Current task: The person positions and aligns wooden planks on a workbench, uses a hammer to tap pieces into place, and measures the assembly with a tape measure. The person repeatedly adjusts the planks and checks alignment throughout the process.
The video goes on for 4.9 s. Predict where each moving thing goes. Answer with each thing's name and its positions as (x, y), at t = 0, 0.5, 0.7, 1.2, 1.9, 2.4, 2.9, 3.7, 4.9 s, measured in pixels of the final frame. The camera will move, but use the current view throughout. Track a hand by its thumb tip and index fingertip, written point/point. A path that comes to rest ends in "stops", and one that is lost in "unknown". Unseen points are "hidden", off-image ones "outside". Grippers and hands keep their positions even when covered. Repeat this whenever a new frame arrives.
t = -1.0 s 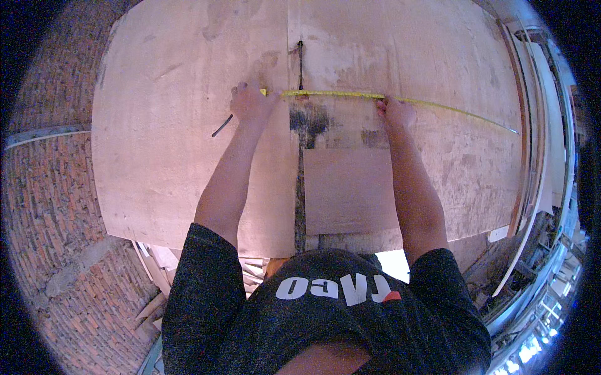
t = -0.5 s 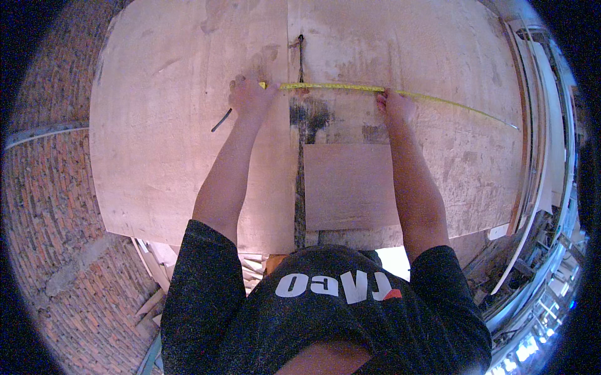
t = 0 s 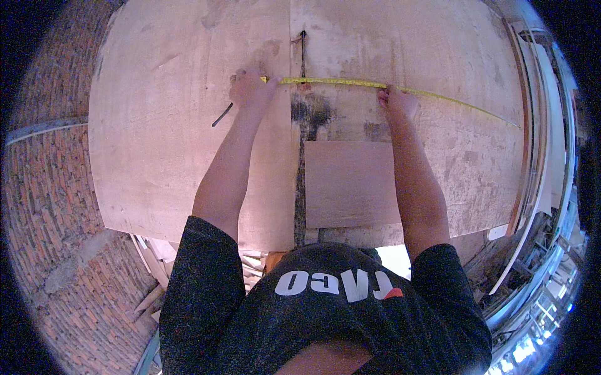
yellow tape measure: (264, 81) (264, 79) (261, 80) (261, 79) (255, 81) (257, 82) (335, 71) (367, 75) (324, 75)
long thick wooden plank: (529, 114) (529, 114) (529, 114) (529, 114) (529, 114) (529, 114) (529, 114) (529, 114) (535, 138)
left hand: (278, 81)/(258, 77) (278, 81)/(260, 77) (277, 80)/(258, 72) (275, 81)/(258, 69) (272, 81)/(252, 76) (265, 83)/(245, 78) (347, 77)/(327, 64) (375, 78)/(360, 58) (333, 78)/(313, 70)
right hand: (388, 85)/(388, 90) (389, 84)/(387, 90) (386, 83)/(386, 89) (385, 83)/(390, 90) (386, 91)/(391, 88) (390, 99)/(390, 95) (386, 97)/(386, 98) (373, 97)/(373, 97) (514, 177)/(530, 172)

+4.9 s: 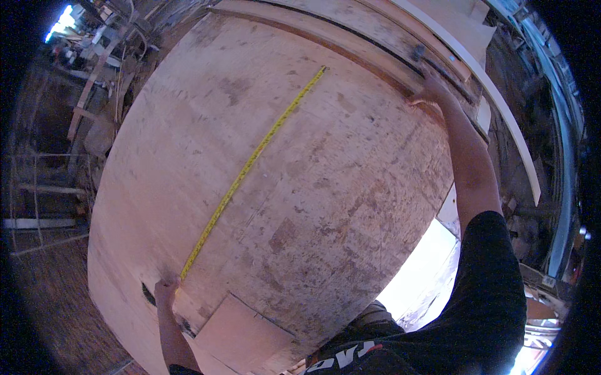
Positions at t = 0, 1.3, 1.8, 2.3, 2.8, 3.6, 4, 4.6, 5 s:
yellow tape measure: (177, 282) (177, 278) (175, 278) (167, 285) (169, 283) (186, 271) (214, 326) (338, 334) (393, 294)
long thick wooden plank: (353, 42) (346, 58) (357, 62) (372, 76) stops
left hand: (180, 280)/(170, 285) (180, 275)/(172, 283) (179, 272)/(175, 274) (171, 274)/(164, 283) (173, 271)/(167, 276) (185, 262)/(184, 257) (206, 316)/(207, 312) (342, 324)/(338, 322) (407, 281)/(394, 281)
right hand: (411, 104)/(422, 63) (403, 118)/(417, 78) (415, 114)/(438, 92) (501, 160)/(479, 157) (485, 190)/(469, 182) (388, 313)/(382, 315) (379, 316)/(382, 313) (451, 290)/(441, 293) (453, 277)/(444, 283)

